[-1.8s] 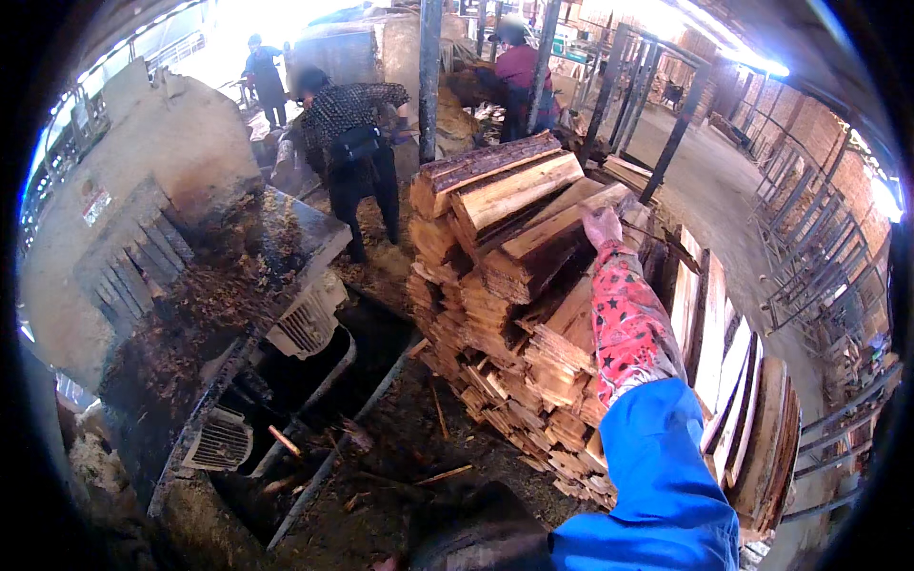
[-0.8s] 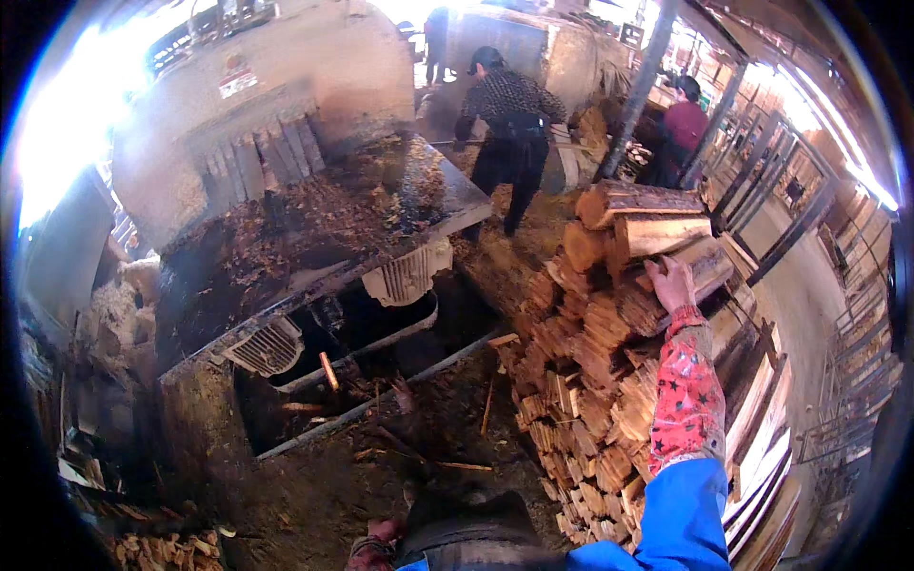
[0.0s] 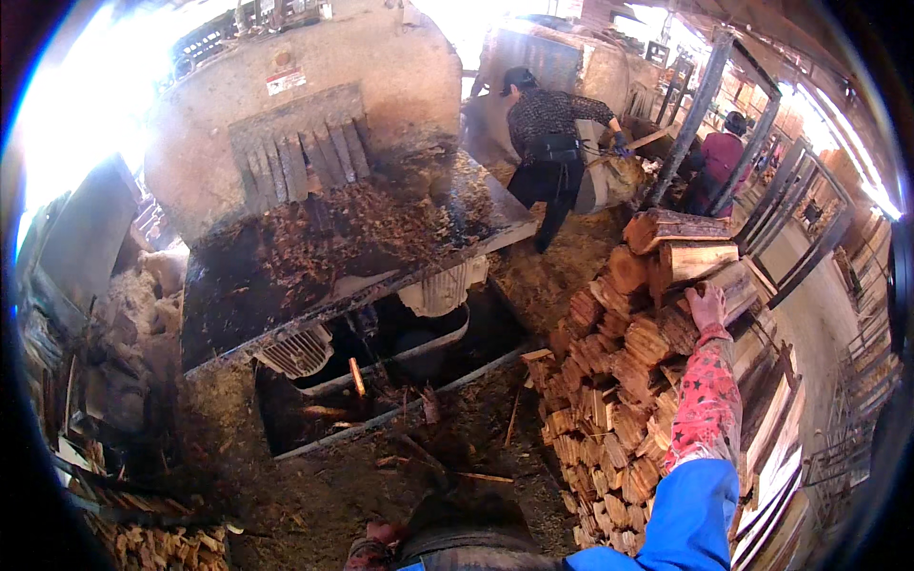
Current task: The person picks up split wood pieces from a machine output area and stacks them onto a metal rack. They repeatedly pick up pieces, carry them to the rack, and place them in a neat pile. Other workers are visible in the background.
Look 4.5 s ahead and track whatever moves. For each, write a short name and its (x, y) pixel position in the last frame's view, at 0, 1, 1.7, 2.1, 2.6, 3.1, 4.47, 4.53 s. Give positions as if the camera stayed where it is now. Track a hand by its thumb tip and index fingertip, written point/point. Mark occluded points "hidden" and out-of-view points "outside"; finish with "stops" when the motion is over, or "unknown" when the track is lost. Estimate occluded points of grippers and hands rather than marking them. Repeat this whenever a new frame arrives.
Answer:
left hand: (403, 528)/(398, 536) (421, 532)/(420, 535) (420, 529)/(418, 533) (418, 526)/(417, 532) (418, 526)/(417, 533) (412, 525)/(411, 529) (429, 530)/(432, 526) (429, 531)/(432, 527)

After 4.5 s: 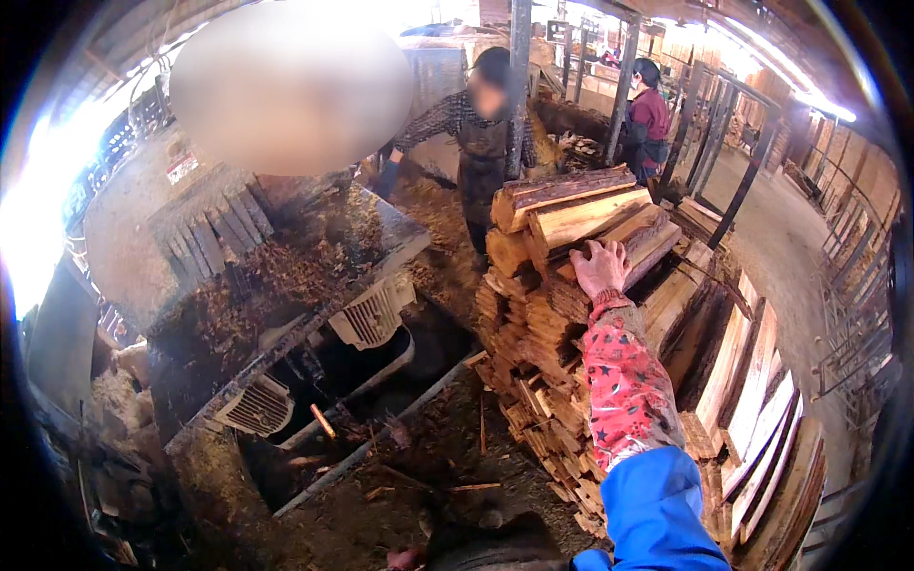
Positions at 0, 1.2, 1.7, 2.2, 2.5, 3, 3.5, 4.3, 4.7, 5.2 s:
left hand: (415, 551)/(418, 547) (416, 550)/(412, 544) (413, 552)/(410, 547) (406, 556)/(404, 553) (404, 554)/(402, 556) (403, 551)/(400, 551) (397, 543)/(394, 540) (408, 535)/(404, 533) (414, 529)/(416, 537) (404, 525)/(404, 530)

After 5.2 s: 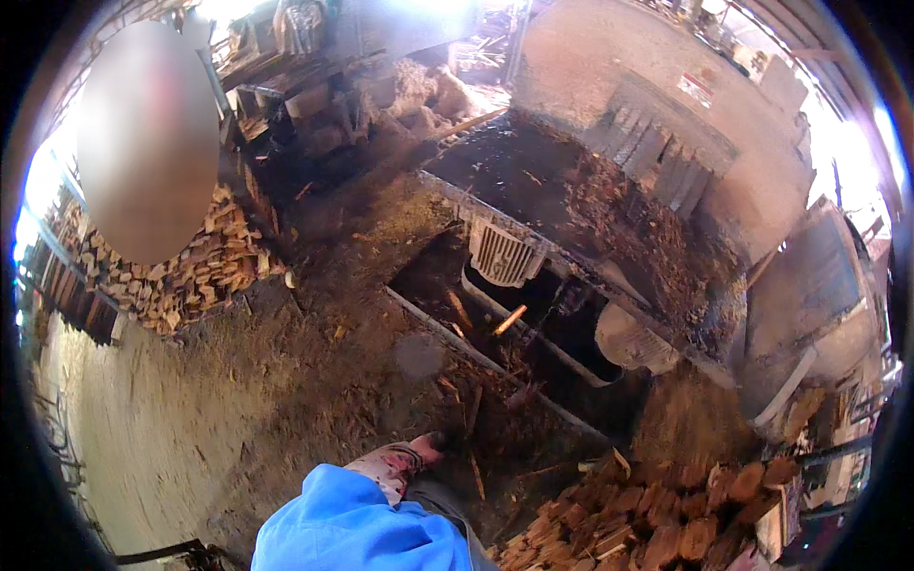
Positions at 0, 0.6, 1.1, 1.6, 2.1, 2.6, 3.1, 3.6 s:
left hand: (451, 455)/(441, 451) (434, 453)/(430, 449) (429, 451)/(424, 452) (433, 454)/(439, 440) (436, 457)/(433, 452) (433, 456)/(425, 451) (434, 454)/(426, 449) (420, 452)/(418, 445)

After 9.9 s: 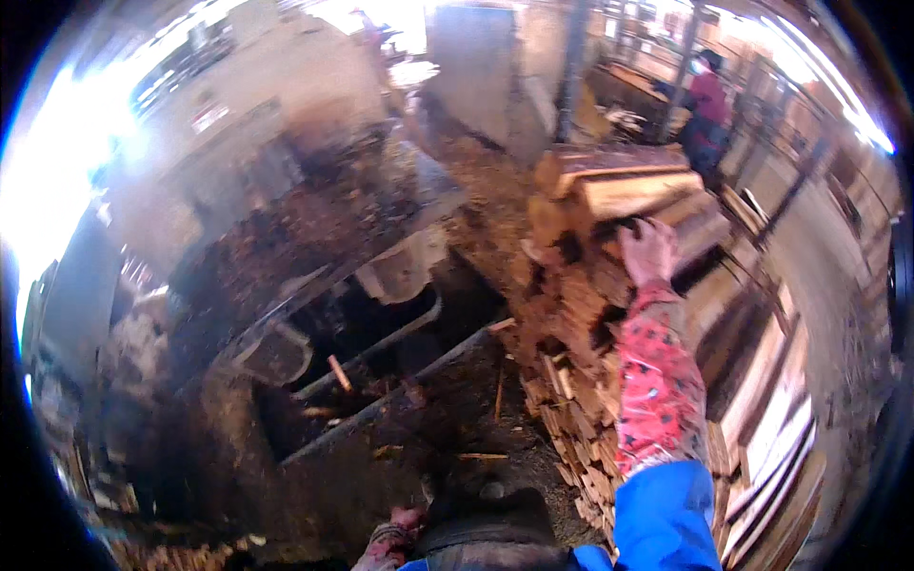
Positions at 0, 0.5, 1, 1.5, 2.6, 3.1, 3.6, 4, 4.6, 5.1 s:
left hand: (427, 512)/(421, 516) (435, 510)/(431, 514) (438, 503)/(435, 512) (415, 499)/(419, 510) (397, 515)/(401, 521) (402, 526)/(406, 537) (420, 554)/(424, 563) (419, 552)/(427, 556) outside outside
right hand: (624, 230)/(636, 221) (628, 223)/(641, 215) (643, 218)/(653, 208) (645, 215)/(656, 208) (668, 212)/(672, 209) (648, 212)/(657, 208) (624, 209)/(641, 204) (628, 205)/(638, 203) (624, 236)/(635, 220) (520, 424)/(526, 411)

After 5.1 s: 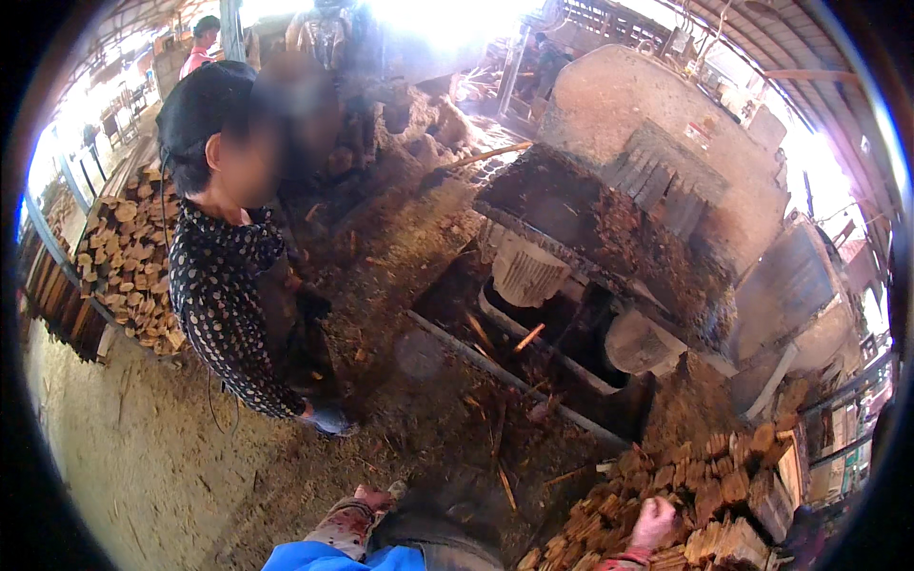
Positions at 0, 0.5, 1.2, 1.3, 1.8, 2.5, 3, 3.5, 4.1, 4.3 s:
left hand: (391, 497)/(389, 501) (388, 494)/(384, 497) (341, 520)/(344, 525) (345, 537)/(348, 542) outside outside outside outside (162, 570)/(167, 570) outside
right hand: (652, 503)/(659, 500) (532, 539)/(530, 543) (505, 497)/(509, 501) (499, 482)/(503, 486) (469, 488)/(474, 492) (339, 496)/(350, 497) (247, 485)/(257, 487) (160, 466)/(164, 463) (163, 477)/(168, 475) (138, 469)/(142, 468)

